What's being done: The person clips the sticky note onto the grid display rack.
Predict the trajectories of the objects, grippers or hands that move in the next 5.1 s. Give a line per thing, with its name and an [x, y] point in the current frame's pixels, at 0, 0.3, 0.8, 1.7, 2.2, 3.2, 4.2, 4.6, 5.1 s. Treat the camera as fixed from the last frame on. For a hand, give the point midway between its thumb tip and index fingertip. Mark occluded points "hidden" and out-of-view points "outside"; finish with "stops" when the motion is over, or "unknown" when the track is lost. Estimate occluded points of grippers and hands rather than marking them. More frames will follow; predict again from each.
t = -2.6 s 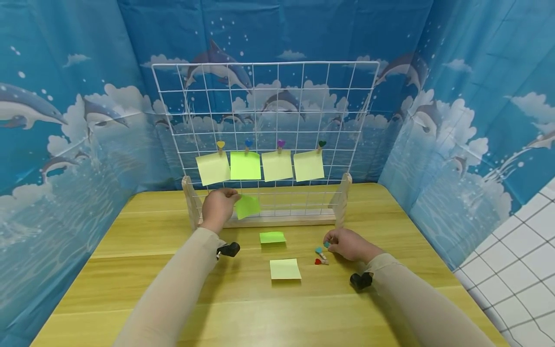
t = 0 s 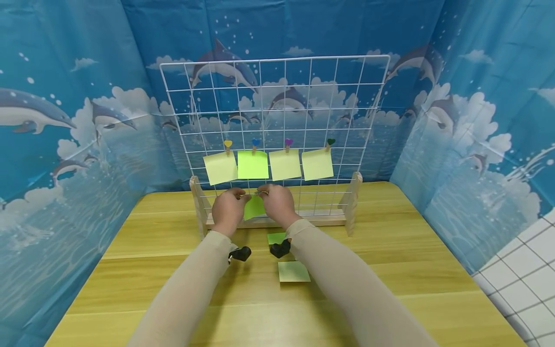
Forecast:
left hand: [257, 194] [256, 194] [256, 194] [256, 195] [254, 194] [251, 196] [252, 215] [253, 221] [257, 225]
right hand: [266, 192] [268, 193] [266, 192] [266, 190] [266, 191] [275, 197] [312, 213] [318, 218] [322, 222]

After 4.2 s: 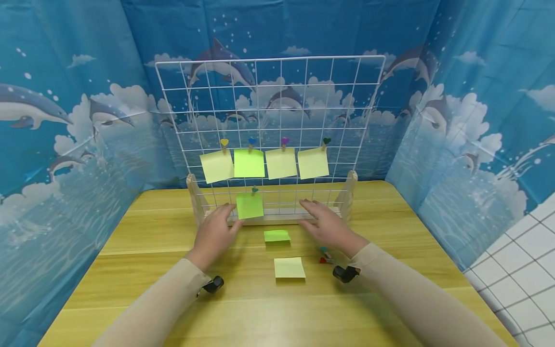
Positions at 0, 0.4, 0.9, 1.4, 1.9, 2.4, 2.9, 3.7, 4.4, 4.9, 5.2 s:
left hand: [249, 212] [250, 218] [253, 222] [258, 228] [266, 235] [273, 237] [274, 232] stops
right hand: [308, 211] [314, 215] [318, 220] [322, 226] [329, 238] [330, 246] [331, 250] stops

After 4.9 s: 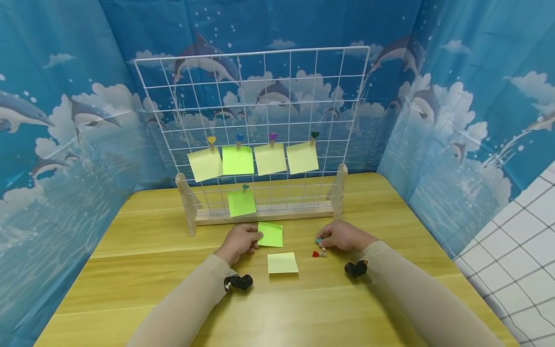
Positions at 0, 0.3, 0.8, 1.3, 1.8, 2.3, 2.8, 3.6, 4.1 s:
green sticky note: [271, 234] [270, 234] [275, 229] [277, 216] [277, 203] stops
left hand: [270, 231] [269, 231] [274, 227] [276, 214] [276, 199] [274, 194] [273, 194] [274, 191] [275, 189]

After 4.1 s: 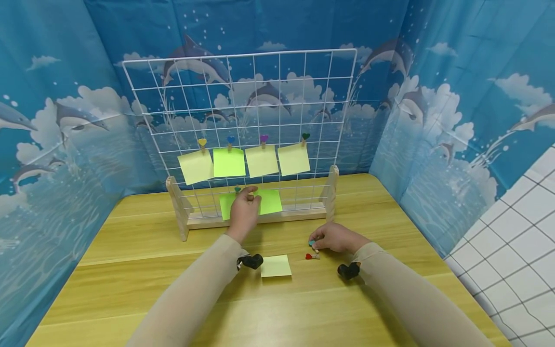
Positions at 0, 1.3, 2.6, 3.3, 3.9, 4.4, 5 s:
light blue heart clothespin: [313, 246] [313, 246] [296, 207] [277, 189] [275, 189] stops
right hand: [320, 246] [320, 246] [305, 205] [286, 187] [284, 187] stops

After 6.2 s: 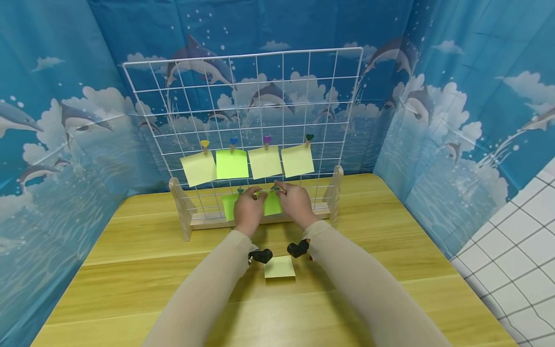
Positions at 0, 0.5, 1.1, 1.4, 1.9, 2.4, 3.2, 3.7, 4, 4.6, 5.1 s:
left hand: [273, 190] [273, 190] [273, 190] [273, 190] [272, 191] [266, 199] [265, 219] [265, 228] [266, 232] [269, 241] [270, 247]
right hand: [283, 185] [283, 187] [282, 187] [281, 186] [281, 186] [292, 195] [313, 215] [317, 221] [319, 225] [321, 230] [321, 234]

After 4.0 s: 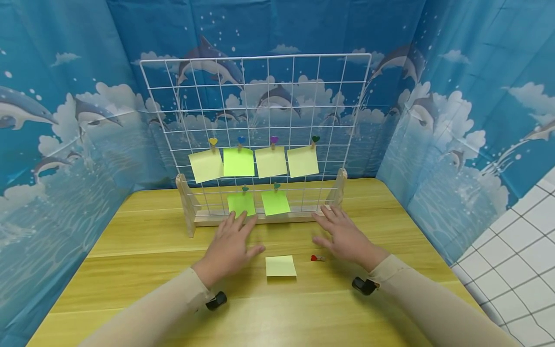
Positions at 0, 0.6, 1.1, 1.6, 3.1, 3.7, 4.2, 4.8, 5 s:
left hand: [270, 230] [272, 239] [272, 245] [275, 251] [276, 267] [277, 267] [277, 266] [280, 263] [281, 262]
right hand: [322, 226] [323, 231] [323, 234] [321, 239] [319, 261] [323, 262] stops

